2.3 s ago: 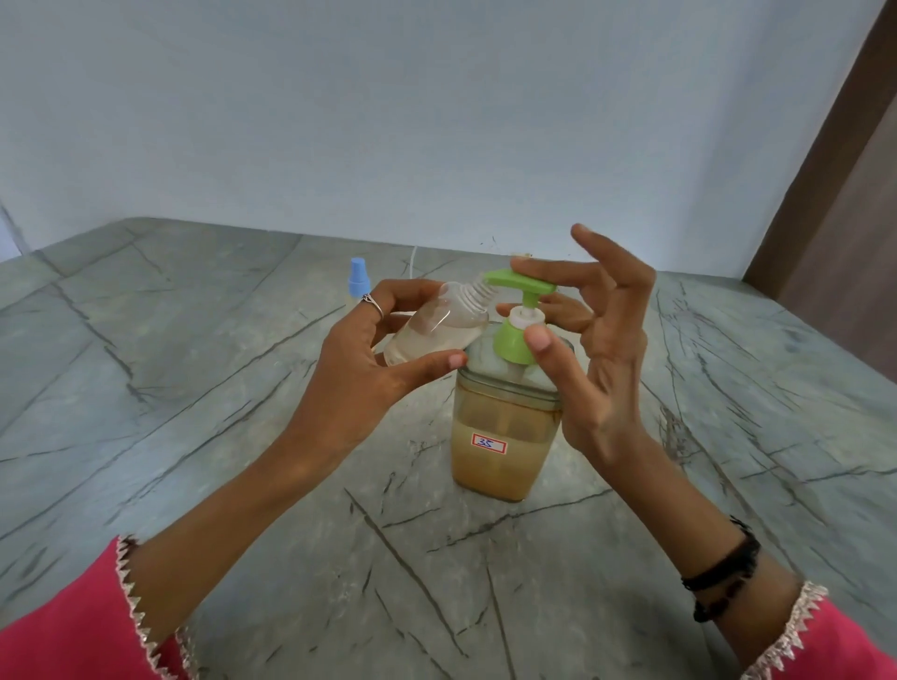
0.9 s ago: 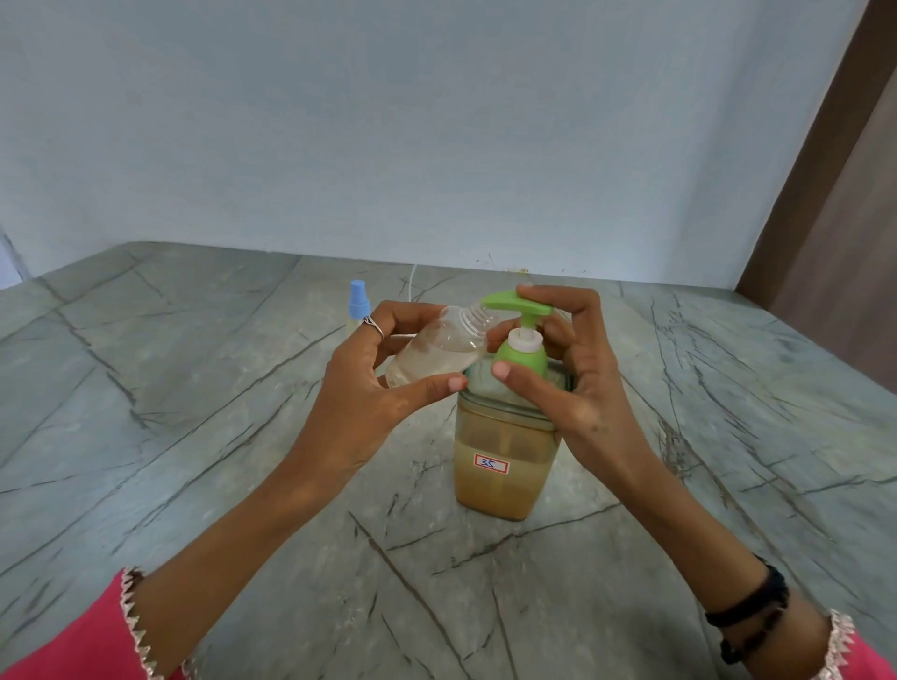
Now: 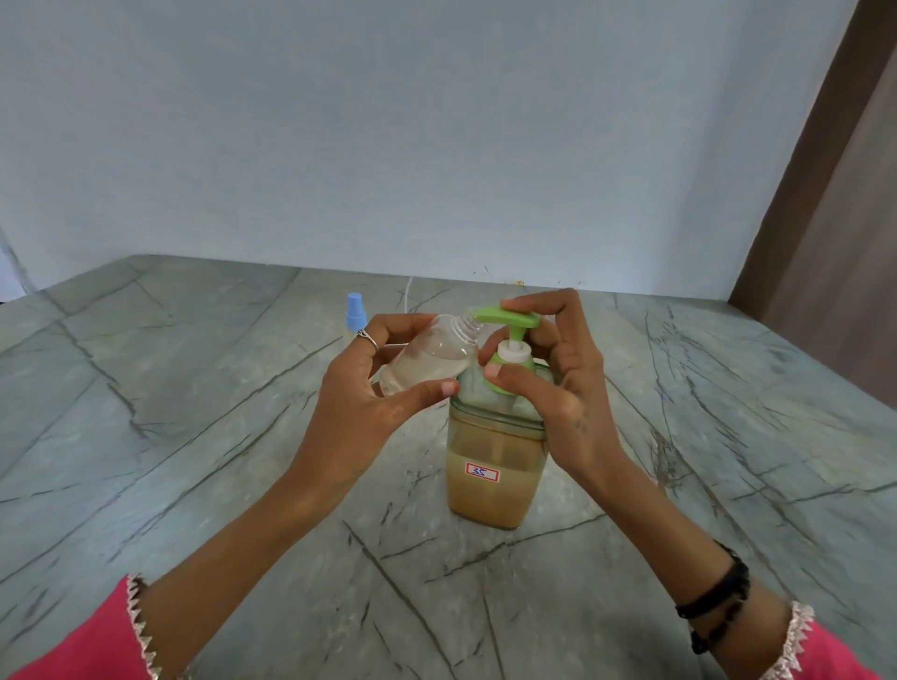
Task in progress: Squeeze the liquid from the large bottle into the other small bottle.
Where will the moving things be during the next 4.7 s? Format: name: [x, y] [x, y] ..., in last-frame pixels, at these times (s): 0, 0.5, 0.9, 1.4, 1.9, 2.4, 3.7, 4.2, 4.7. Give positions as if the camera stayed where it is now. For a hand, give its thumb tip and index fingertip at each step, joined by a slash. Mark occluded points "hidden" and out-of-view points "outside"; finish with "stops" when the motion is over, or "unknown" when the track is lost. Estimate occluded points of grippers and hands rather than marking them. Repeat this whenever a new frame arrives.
right hand: [489, 363]/[507, 309] [461, 450]/[499, 299] [460, 430]/[502, 304] [463, 424]/[506, 306] [465, 431]/[504, 302] [472, 414]/[503, 296] [524, 327]/[508, 314] [525, 326]/[507, 321] [541, 315]/[512, 305]

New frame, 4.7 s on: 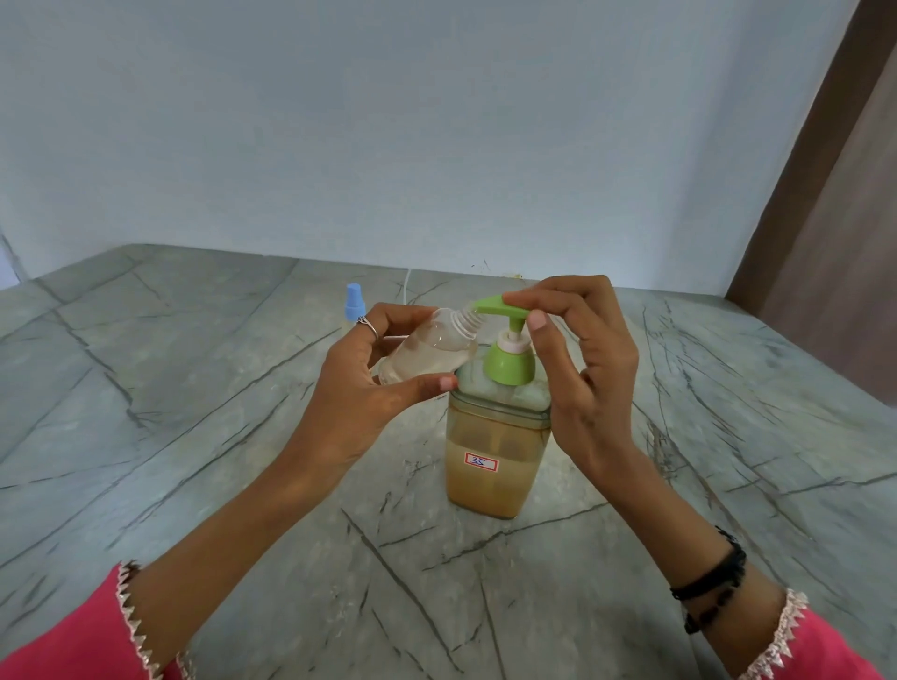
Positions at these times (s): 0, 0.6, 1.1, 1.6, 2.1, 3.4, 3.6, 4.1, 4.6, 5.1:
right hand: [541, 305]/[512, 294] [542, 275]/[524, 298] [536, 283]/[522, 306] [502, 337]/[521, 303] [525, 291]/[541, 340] [455, 427]/[502, 316] [454, 425]/[501, 316] [461, 426]/[506, 287] [452, 413]/[494, 304] [450, 422]/[502, 274]

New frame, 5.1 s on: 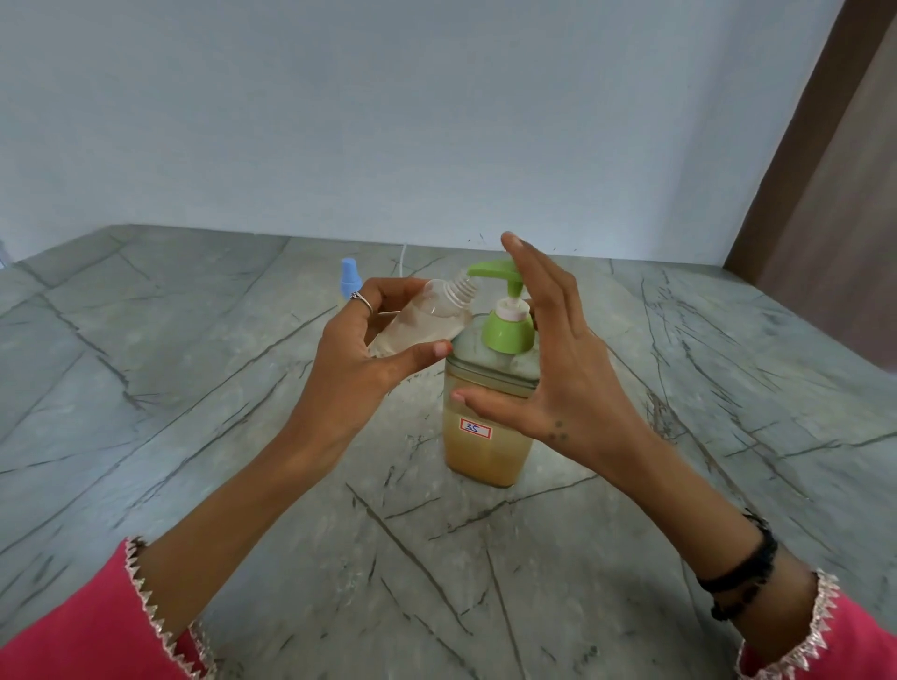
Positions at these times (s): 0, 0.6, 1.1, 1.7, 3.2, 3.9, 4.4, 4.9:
left hand: [461, 344]/[432, 289] [449, 343]/[429, 284] [452, 345]/[432, 287] [452, 343]/[432, 284] [450, 342]/[431, 285] [449, 344]/[432, 285] [442, 341]/[424, 298] [450, 342]/[411, 302]
right hand: [452, 392]/[502, 239] [448, 373]/[511, 307] [446, 378]/[489, 269] [485, 298]/[523, 279] [477, 308]/[515, 267] [456, 298]/[545, 268] [513, 276]/[541, 255] [512, 291]/[534, 263]

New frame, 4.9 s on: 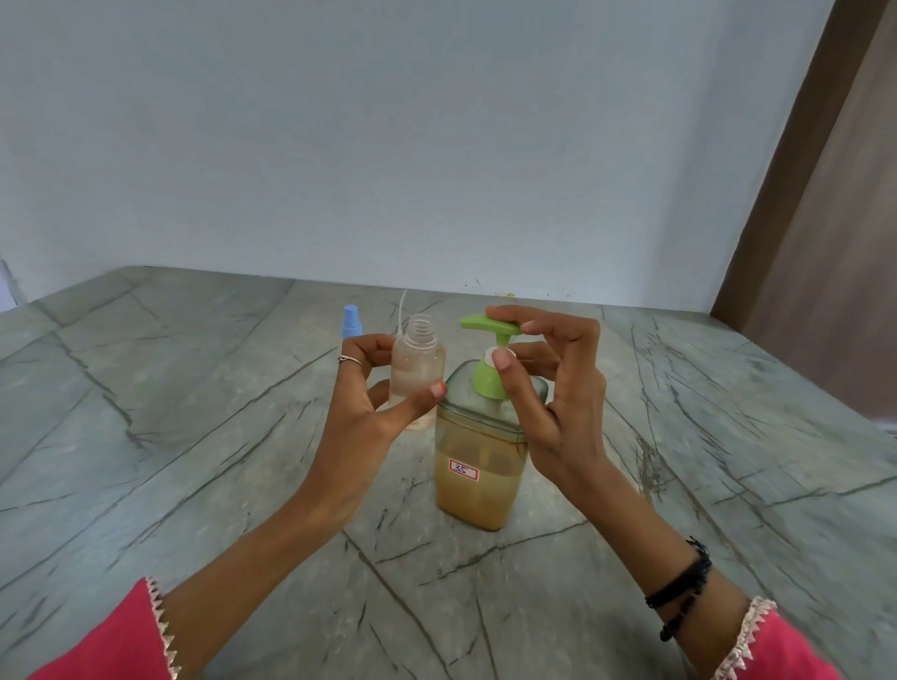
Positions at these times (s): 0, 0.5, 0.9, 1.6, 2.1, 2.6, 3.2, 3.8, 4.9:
left hand: [443, 389]/[407, 350] [447, 390]/[414, 343] [447, 393]/[424, 339] [447, 390]/[428, 332] [446, 392]/[426, 335] [447, 392]/[425, 336] [450, 393]/[425, 338] [455, 392]/[426, 335] [433, 392]/[412, 351]
right hand: [500, 343]/[520, 320] [479, 377]/[511, 324] [477, 375]/[509, 324] [488, 336]/[526, 310] [483, 355]/[506, 328] [490, 349]/[511, 305] [480, 347]/[505, 330] [475, 346]/[502, 315] [450, 436]/[475, 327]

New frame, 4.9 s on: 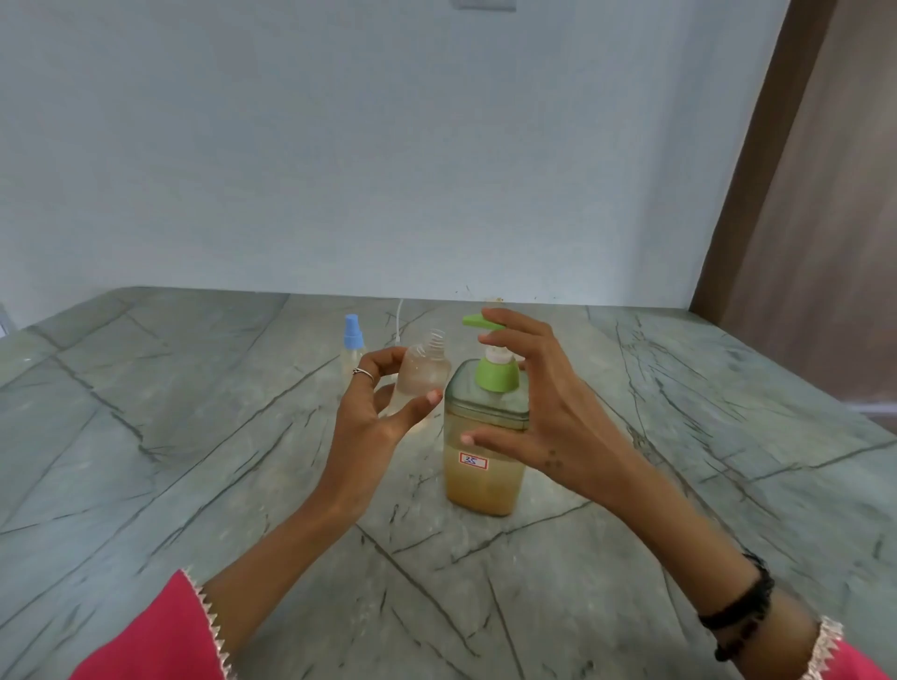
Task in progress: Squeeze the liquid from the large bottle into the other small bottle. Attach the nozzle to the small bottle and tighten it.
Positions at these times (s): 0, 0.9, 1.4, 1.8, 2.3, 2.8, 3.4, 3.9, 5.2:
small clear plastic bottle: [421, 379] [382, 409] [377, 403] [379, 401] [380, 404] [386, 406] stops
large bottle with green pump: [488, 430] [511, 416] stops
white spray nozzle with tube: [398, 342] [398, 342] [398, 342] [390, 357] [396, 353] [408, 367] [412, 321] [375, 344] [373, 362]
left hand: [440, 391]/[418, 355] [399, 405]/[371, 381] [403, 399]/[370, 381] [398, 397]/[369, 379] [398, 397]/[371, 378] [402, 405]/[377, 381] [402, 406]/[377, 381] [402, 407]/[377, 380] [404, 398]/[383, 379]
right hand: [460, 429]/[478, 329] [395, 357]/[384, 314] [404, 371]/[415, 362] [388, 367]/[401, 357] [398, 357]/[403, 348] [421, 367]/[426, 347] [432, 322]/[418, 299] [397, 340]/[385, 308] [367, 372]/[403, 331]

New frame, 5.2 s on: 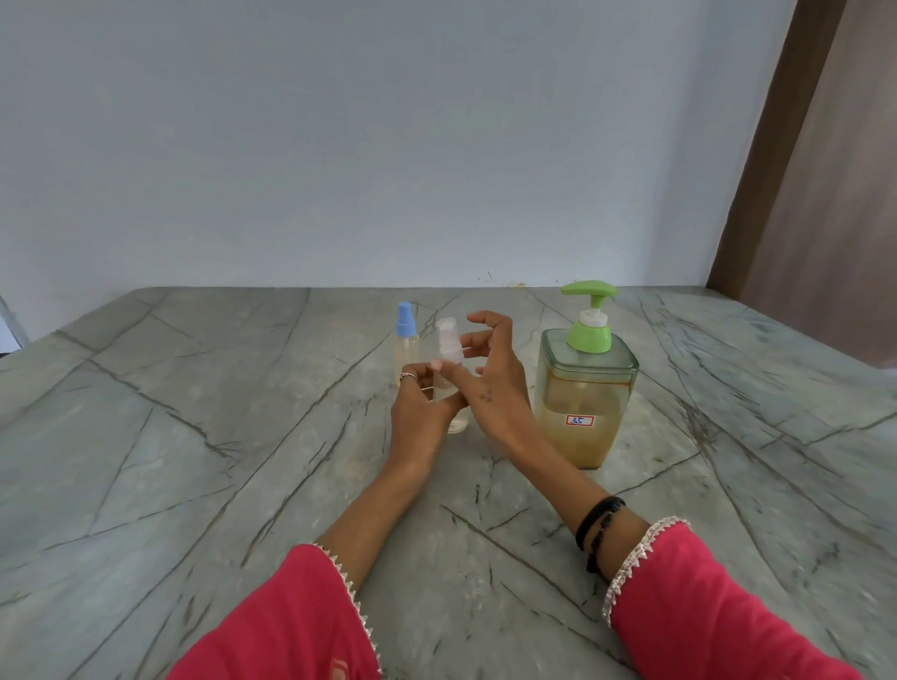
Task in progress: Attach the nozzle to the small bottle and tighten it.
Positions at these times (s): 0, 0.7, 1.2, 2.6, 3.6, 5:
right hand: [434, 357]/[469, 314] [431, 363]/[476, 327] [429, 362]/[477, 323] [448, 357]/[481, 326] [455, 359]/[474, 319] [444, 368]/[478, 340]

